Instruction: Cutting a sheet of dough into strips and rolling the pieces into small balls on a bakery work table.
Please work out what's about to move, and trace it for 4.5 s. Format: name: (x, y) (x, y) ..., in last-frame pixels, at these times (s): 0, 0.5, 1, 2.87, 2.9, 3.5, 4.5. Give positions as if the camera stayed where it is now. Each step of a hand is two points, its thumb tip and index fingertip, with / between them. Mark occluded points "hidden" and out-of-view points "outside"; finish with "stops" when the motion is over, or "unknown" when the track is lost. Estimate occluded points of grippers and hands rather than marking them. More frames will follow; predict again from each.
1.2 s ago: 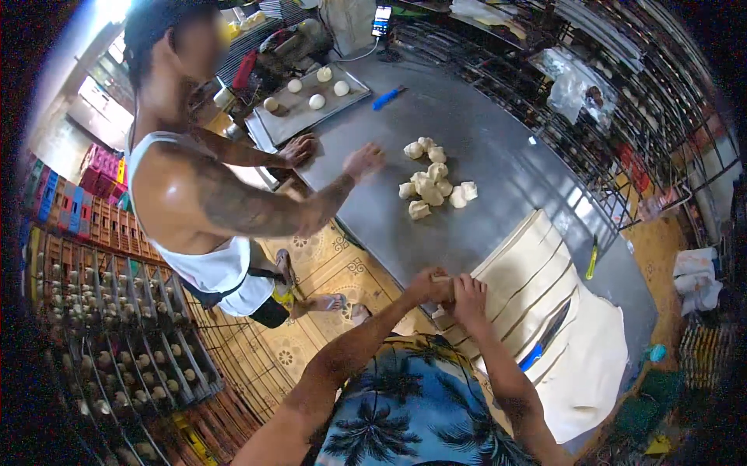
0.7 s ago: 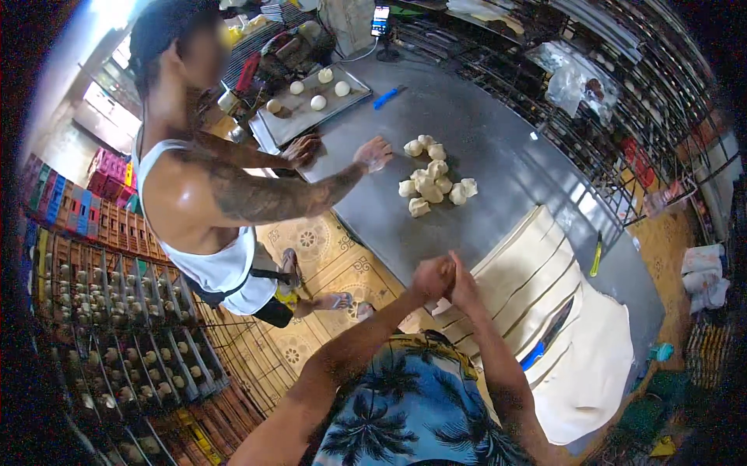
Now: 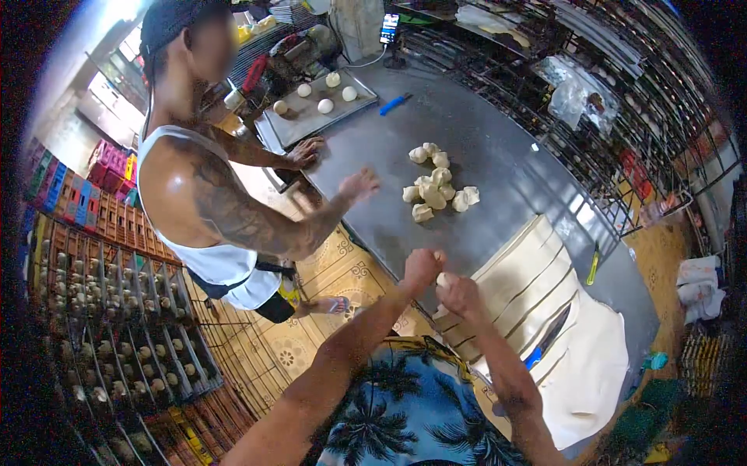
short length of dough: (445, 283) (440, 298) (443, 295) (415, 323) (415, 322) hidden hidden
small torn dough piece: (438, 256) (449, 201) stops
left hand: (442, 255)/(435, 256) (444, 294)/(446, 282) (446, 277)/(442, 279) (423, 318)/(422, 313) (422, 317)/(421, 313) (423, 298)/(425, 287) (520, 236)/(518, 223)
right hand: (432, 292)/(439, 286) (443, 300)/(444, 276) (437, 295)/(448, 275) (406, 332)/(415, 322) (406, 334)/(414, 325) (429, 298)/(424, 302) (531, 251)/(539, 238)

